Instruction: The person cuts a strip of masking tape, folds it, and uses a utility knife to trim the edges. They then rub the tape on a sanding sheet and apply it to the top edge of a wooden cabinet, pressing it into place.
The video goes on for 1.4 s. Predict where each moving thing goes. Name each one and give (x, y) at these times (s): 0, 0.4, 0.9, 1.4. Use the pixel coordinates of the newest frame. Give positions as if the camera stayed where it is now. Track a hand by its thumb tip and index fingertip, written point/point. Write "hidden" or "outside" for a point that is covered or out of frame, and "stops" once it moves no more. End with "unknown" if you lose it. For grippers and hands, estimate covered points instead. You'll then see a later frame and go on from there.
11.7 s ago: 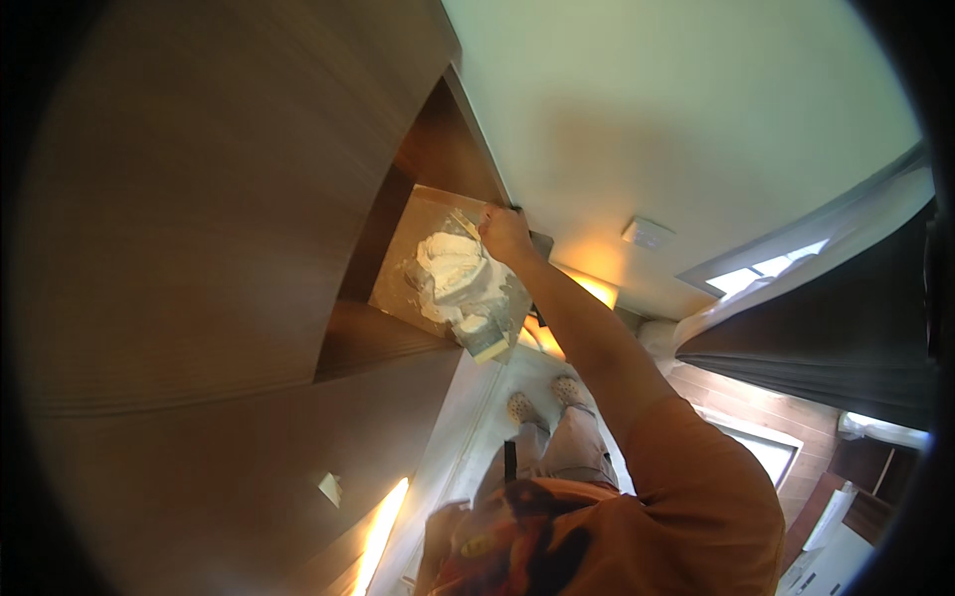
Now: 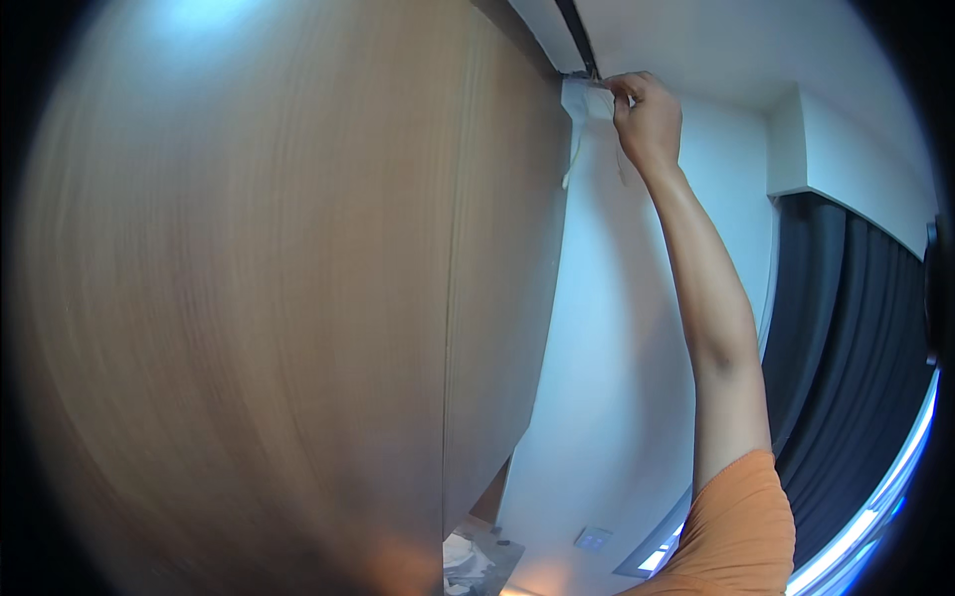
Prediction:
small putty knife with wooden handle: (600, 83) (602, 135) (555, 98) (558, 78)
right hand: (618, 89)/(606, 79) (621, 138)/(620, 124) (557, 120)/(557, 99) (553, 92)/(552, 93)

